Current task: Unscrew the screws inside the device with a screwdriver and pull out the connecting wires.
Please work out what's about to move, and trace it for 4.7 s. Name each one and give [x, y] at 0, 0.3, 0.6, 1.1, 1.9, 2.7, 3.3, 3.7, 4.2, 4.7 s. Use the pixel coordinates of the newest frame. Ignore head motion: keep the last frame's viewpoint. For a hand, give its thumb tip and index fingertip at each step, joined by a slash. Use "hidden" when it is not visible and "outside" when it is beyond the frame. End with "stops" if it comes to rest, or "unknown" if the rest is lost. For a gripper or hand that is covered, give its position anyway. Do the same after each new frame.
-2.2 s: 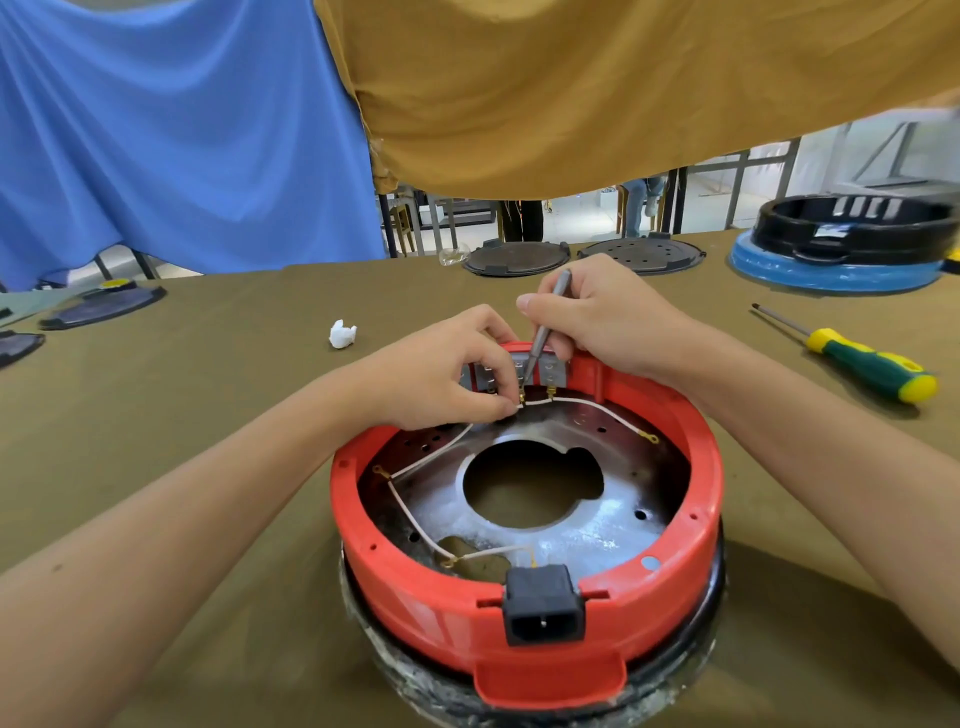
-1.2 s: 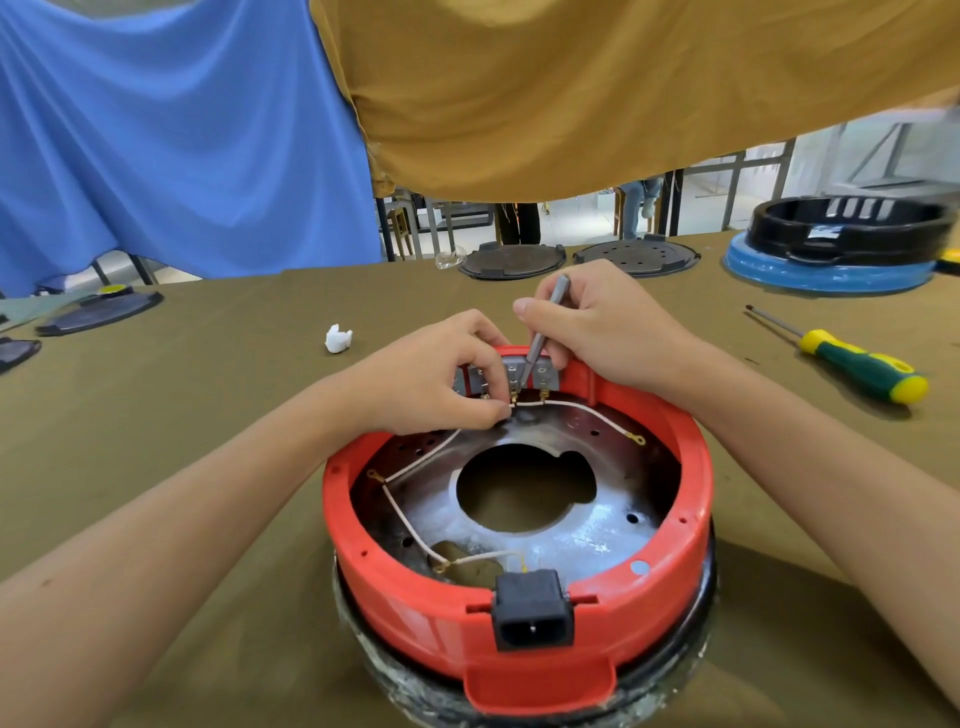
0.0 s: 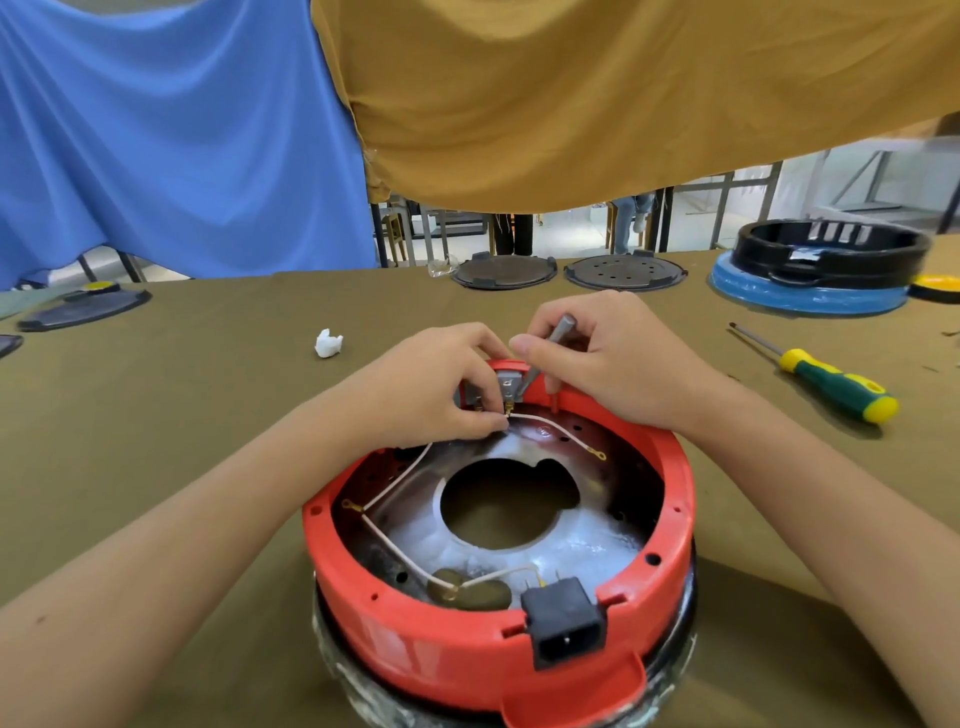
round red appliance housing: [501, 537] [501, 537] [501, 537] [501, 537] [501, 537] [501, 537] [501, 537] [497, 532] [483, 527] [491, 523]
slim gray metal screwdriver bit: [543, 356] [542, 351] [542, 350] [536, 346] [527, 347] [530, 354] [546, 330] [545, 312] [559, 310] [555, 329]
white wire harness with brass terminals: [429, 447] [429, 449] [430, 448] [431, 447] [429, 448] [427, 448] [430, 442] [523, 428] stops
left hand: [511, 421]/[503, 422] [511, 419]/[505, 424] [510, 420]/[502, 425] [510, 421]/[504, 426] [505, 420]/[499, 426] [510, 425]/[502, 430] [509, 413]/[505, 415] [390, 426]/[395, 389] [478, 374]/[489, 346] [381, 408]/[403, 407]
right hand: [511, 338]/[528, 367] [506, 337]/[530, 363] [515, 328]/[534, 358] [511, 317]/[534, 359] [498, 321]/[527, 356] [505, 321]/[531, 362] [530, 281]/[528, 334] [534, 304]/[523, 330] [536, 336]/[534, 316] [554, 369]/[533, 338]

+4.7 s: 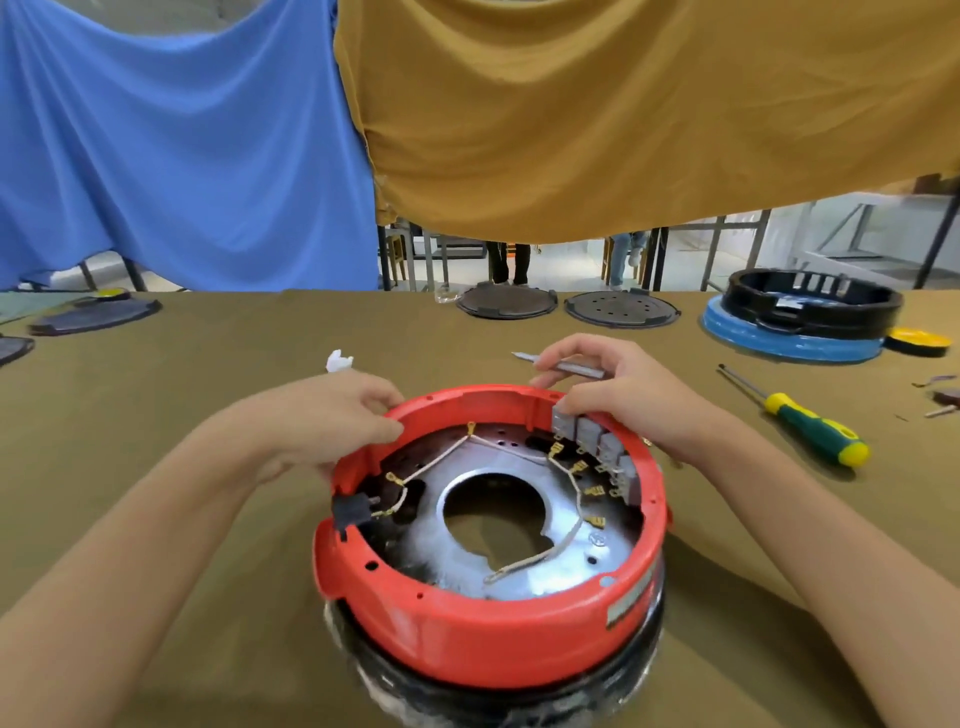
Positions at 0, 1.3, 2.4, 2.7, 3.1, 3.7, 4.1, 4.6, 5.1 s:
round red appliance housing: [494, 545] [510, 515] stops
slim gray metal screwdriver bit: [561, 366] [588, 355] [577, 370] [552, 366] [562, 353] [548, 361] [562, 354] [563, 354] [573, 361]
white wire harness with brass terminals: [546, 458] [546, 458] [548, 545] stops
left hand: [398, 431]/[418, 431] [451, 394]/[485, 384] [556, 410]/[516, 408] [540, 398]/[506, 397] [539, 398]/[511, 393] [537, 399]/[512, 393] [536, 403]/[511, 396] [542, 406]/[514, 400] [550, 411]/[525, 413]
right hand: [559, 402]/[540, 373] [568, 375]/[565, 359] [561, 345]/[575, 373] [525, 336]/[552, 363] [549, 319]/[566, 355] [522, 332]/[552, 361] [549, 315]/[563, 356] [550, 316]/[567, 356] [562, 324]/[570, 364]

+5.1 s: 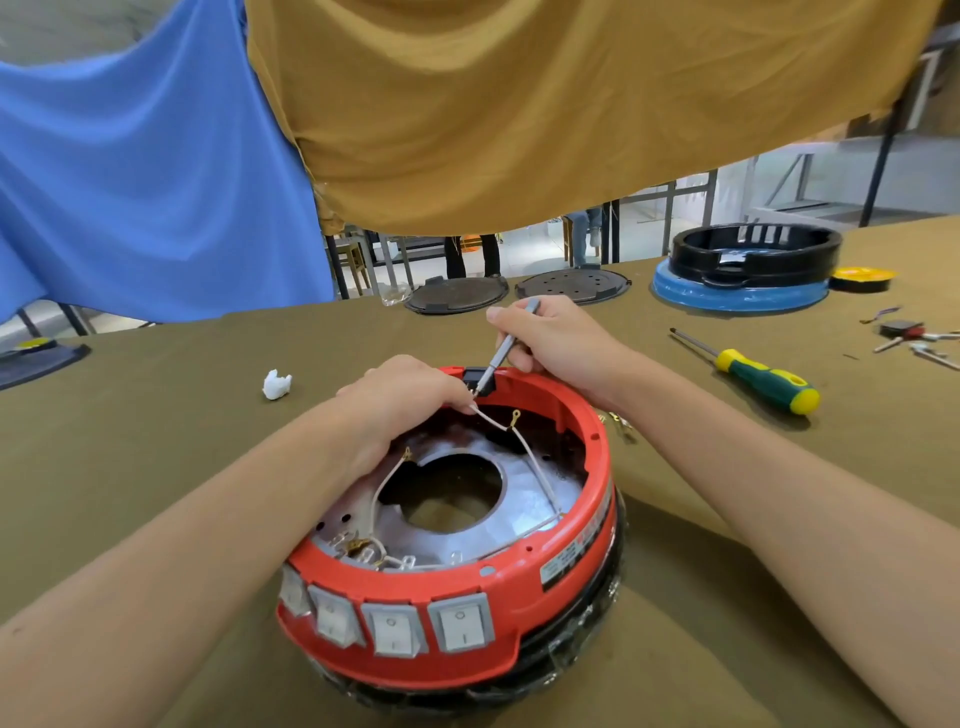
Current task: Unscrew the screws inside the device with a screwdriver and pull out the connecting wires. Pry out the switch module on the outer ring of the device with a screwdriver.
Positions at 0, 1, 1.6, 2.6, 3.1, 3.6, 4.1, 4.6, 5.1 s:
round red appliance housing: [449, 530] [449, 530] [449, 530] [449, 530] [449, 530] [451, 503] [451, 496] [403, 501] [416, 517]
slim gray metal screwdriver bit: [506, 347] [522, 280] [557, 280] [522, 284] [530, 290] [619, 326] [608, 351] [533, 324] [606, 492]
white wire harness with brass terminals: [483, 557] [492, 386] [485, 331] [403, 325] [482, 319] [602, 357] [572, 351] [561, 376] [561, 376]
left hand: [485, 404]/[466, 410] [380, 282]/[393, 296] [404, 350]/[415, 358] [407, 353]/[422, 326] [390, 339]/[404, 308] [384, 404]/[407, 375] [369, 417]/[391, 391] [331, 425]/[366, 386] [364, 410]/[390, 393]
right hand: [490, 309]/[503, 351] [504, 303]/[502, 295] [557, 284]/[547, 277] [487, 311]/[509, 290] [510, 328]/[506, 303] [643, 366]/[601, 352] [600, 379]/[598, 364] [558, 324]/[540, 343] [545, 383]/[559, 391]

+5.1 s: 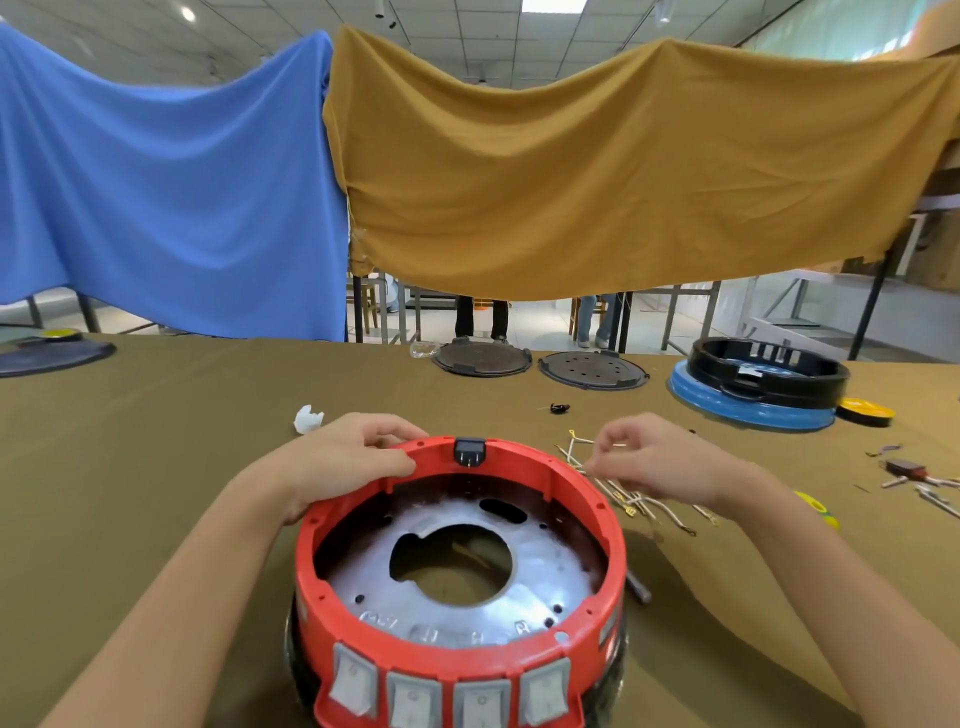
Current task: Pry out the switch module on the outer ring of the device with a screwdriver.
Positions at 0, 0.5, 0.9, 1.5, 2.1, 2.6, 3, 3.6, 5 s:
round red appliance housing: [461, 585] [472, 601] [475, 599] [471, 608] [465, 607] [450, 645] [454, 644] [449, 658] [454, 672]
slim gray metal screwdriver bit: [634, 584] [634, 584] [634, 584] [634, 584] [634, 584] [573, 432] [558, 434] [557, 449] hidden
black power socket: [470, 450] [472, 460] [474, 457] [474, 457] [474, 457] [491, 479] [497, 478] [499, 480] [504, 486]
left hand: [411, 466]/[439, 453] [430, 459]/[453, 453] [433, 461]/[454, 456] [432, 460]/[449, 457] [437, 462]/[465, 442] [476, 485]/[489, 466] [500, 497]/[501, 468] [502, 497]/[503, 472] [502, 503]/[509, 475]
right hand: [583, 467]/[594, 477] [439, 424]/[461, 449] [444, 421]/[470, 452] [441, 404]/[466, 448] [625, 538]/[650, 548] [592, 438]/[583, 445] [564, 396]/[545, 424] [555, 410]/[538, 442] [515, 475]/[518, 495]

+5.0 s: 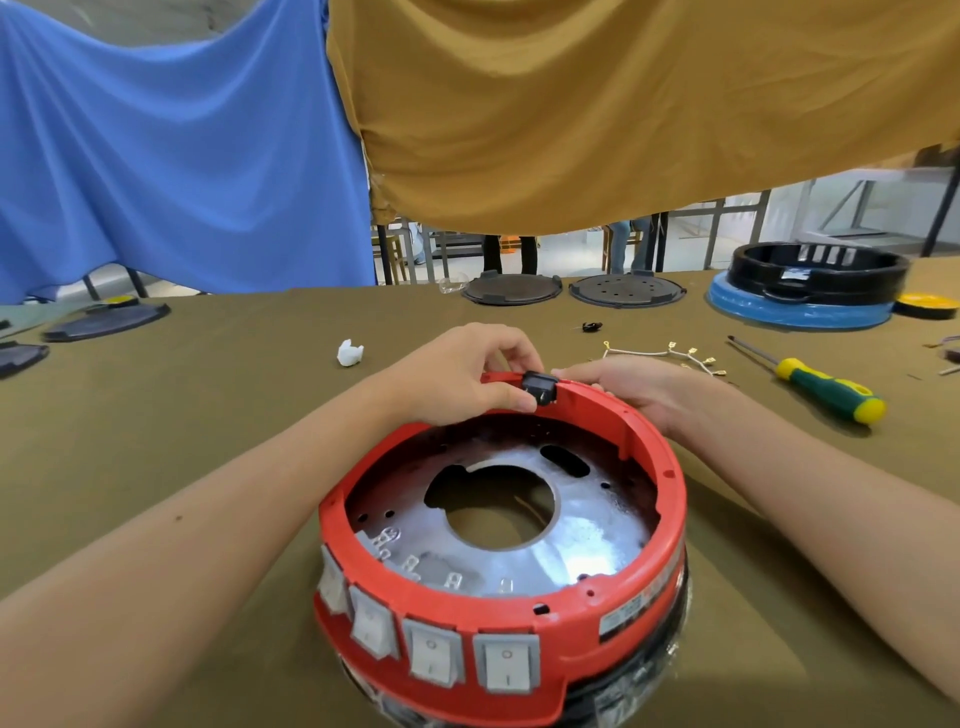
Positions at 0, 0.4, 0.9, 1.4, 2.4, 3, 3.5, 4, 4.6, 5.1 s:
slim gray metal screwdriver bit: hidden [577, 356] [572, 350] [573, 350] [576, 351] hidden hidden hidden [593, 283] [569, 312]
black power socket: [538, 387] [540, 386] [539, 383] [539, 382] [539, 380] [539, 381] [538, 380] [540, 373] [535, 346] [535, 330]
left hand: [537, 401]/[542, 376] [539, 399]/[543, 374] [540, 398]/[540, 373] [541, 397]/[544, 373] [541, 399]/[543, 371] [542, 397]/[545, 371] [543, 397]/[545, 370] [542, 389]/[548, 367] [528, 343]/[528, 342] [522, 342]/[530, 334]
right hand: [549, 383]/[554, 399] [555, 354]/[564, 374] [551, 344]/[555, 369] [543, 394]/[543, 405] [554, 343]/[562, 369] [529, 392]/[525, 412] [541, 362]/[529, 371] [546, 364]/[529, 378] [549, 293]/[551, 289] [543, 324]/[534, 327]

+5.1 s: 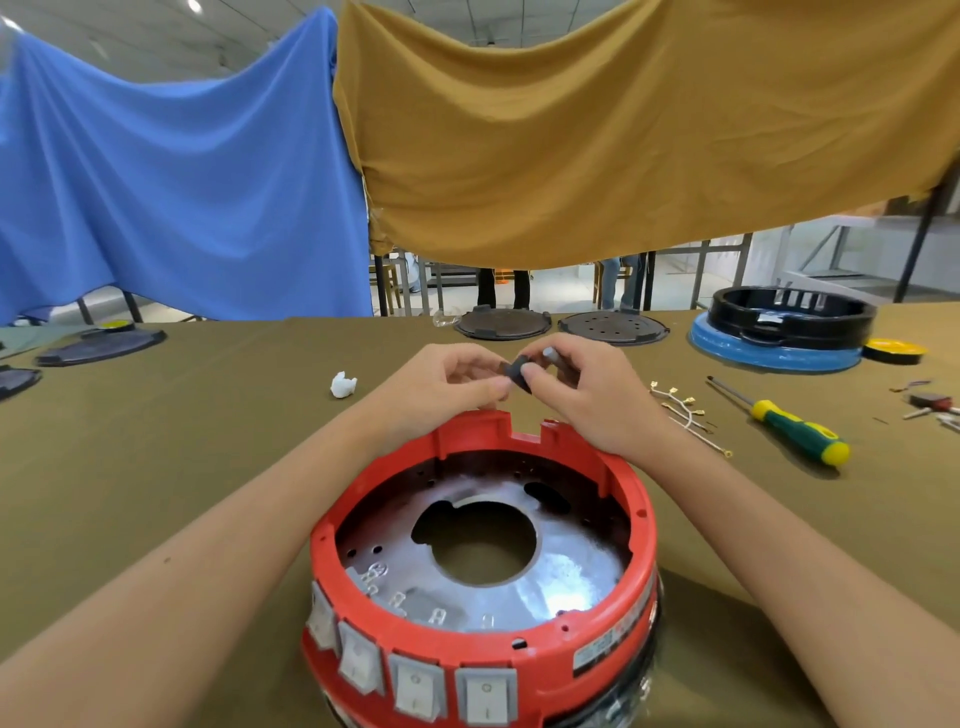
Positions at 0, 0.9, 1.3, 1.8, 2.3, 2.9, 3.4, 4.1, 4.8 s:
round red appliance housing: [483, 570] [484, 562] [481, 562] [480, 561] [482, 563] [472, 514] [482, 466] [486, 470] [507, 467]
slim gray metal screwdriver bit: [552, 356] [669, 390] [658, 380] [644, 367] [600, 364] [659, 413] [638, 412] [560, 432] [556, 451]
black power socket: [521, 372] [641, 338] [640, 406] [647, 424] stops
left hand: [508, 382]/[516, 375] [500, 412]/[510, 410] [502, 411]/[510, 410] [501, 408]/[505, 397] [373, 475]/[403, 444] [377, 455]/[380, 415] [494, 502]/[480, 469] [494, 497]/[489, 465] [459, 485]/[473, 473]
right hand: [528, 366]/[520, 369] [645, 339]/[638, 341] [636, 390]/[641, 395] [652, 335]/[611, 346] [611, 339]/[602, 357] [658, 405]/[634, 400] [594, 442]/[596, 419] [547, 478]/[541, 459] [540, 504]/[533, 464]

